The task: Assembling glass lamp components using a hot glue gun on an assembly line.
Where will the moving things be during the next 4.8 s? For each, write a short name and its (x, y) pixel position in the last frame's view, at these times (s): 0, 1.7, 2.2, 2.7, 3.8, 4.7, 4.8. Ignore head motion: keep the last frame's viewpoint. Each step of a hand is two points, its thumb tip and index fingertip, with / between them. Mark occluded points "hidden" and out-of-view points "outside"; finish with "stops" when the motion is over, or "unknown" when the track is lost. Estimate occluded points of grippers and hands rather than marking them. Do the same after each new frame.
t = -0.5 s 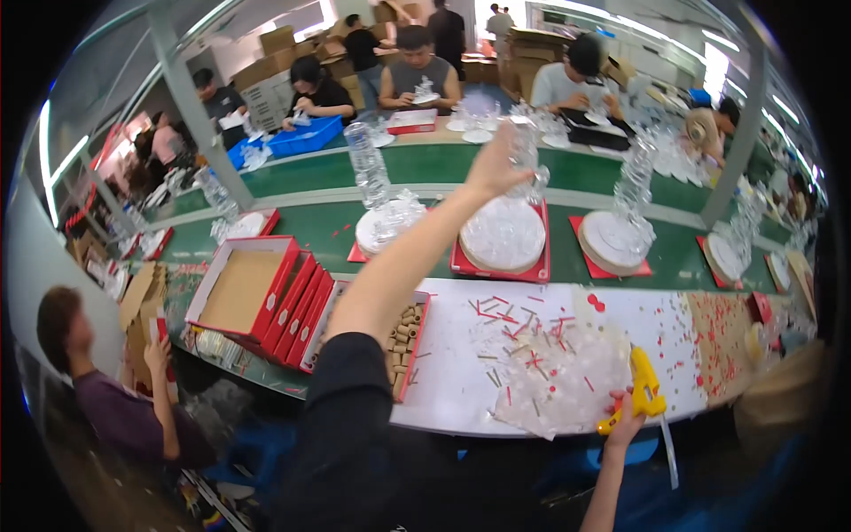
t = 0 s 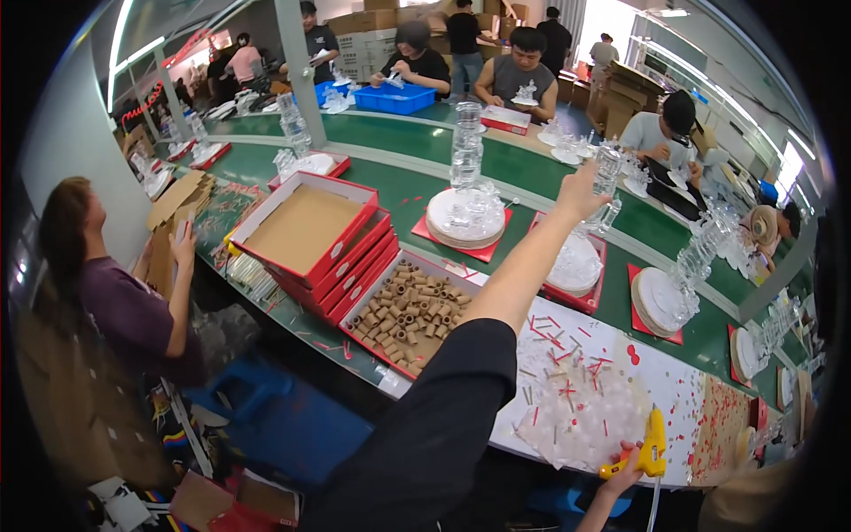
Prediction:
yellow hot glue gun: (652, 448) (643, 440) (645, 458) (628, 426) (574, 391) (623, 401) (627, 404)
red cardboard box tray: (306, 226) (544, 389) (551, 399) stops
clear glass tower-shaped lamp piece: (602, 190) (575, 187) stops
left hand: (612, 204)/(593, 163) (507, 442)/(515, 436) (494, 420)/(499, 401) (490, 413)/(500, 378) (495, 403)/(506, 375) unknown
right hand: (638, 449)/(641, 443) (629, 441)/(633, 436) (628, 459)/(632, 453) (600, 446)/(611, 427) (555, 410)/(559, 403) (602, 418)/(606, 414) (604, 422)/(609, 417)

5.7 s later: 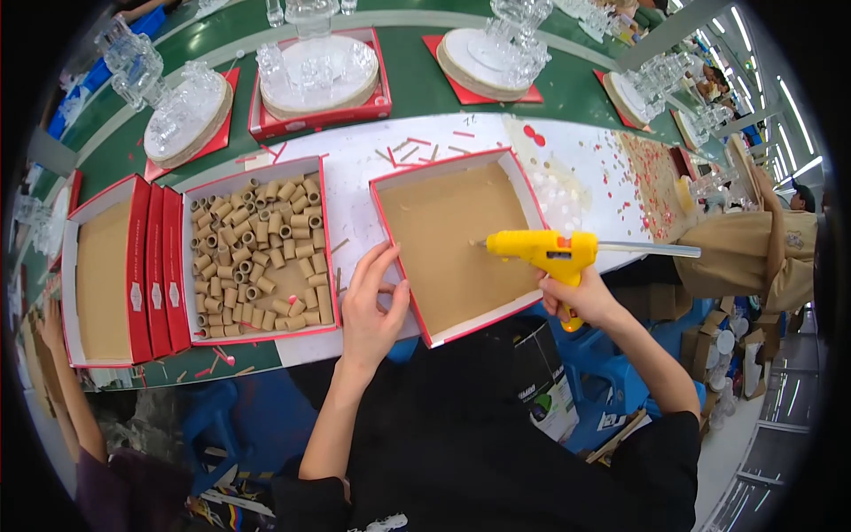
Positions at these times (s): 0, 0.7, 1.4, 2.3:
yellow hot glue gun: (552, 251) (524, 312) (591, 290) (609, 248)
left hand: (403, 285)/(398, 247) (404, 288)/(404, 254) (414, 292)/(407, 256) (421, 296)/(410, 261)
right hand: (540, 285)/(542, 277) (519, 351)/(513, 335) (581, 323)/(577, 309) (605, 274)/(598, 253)

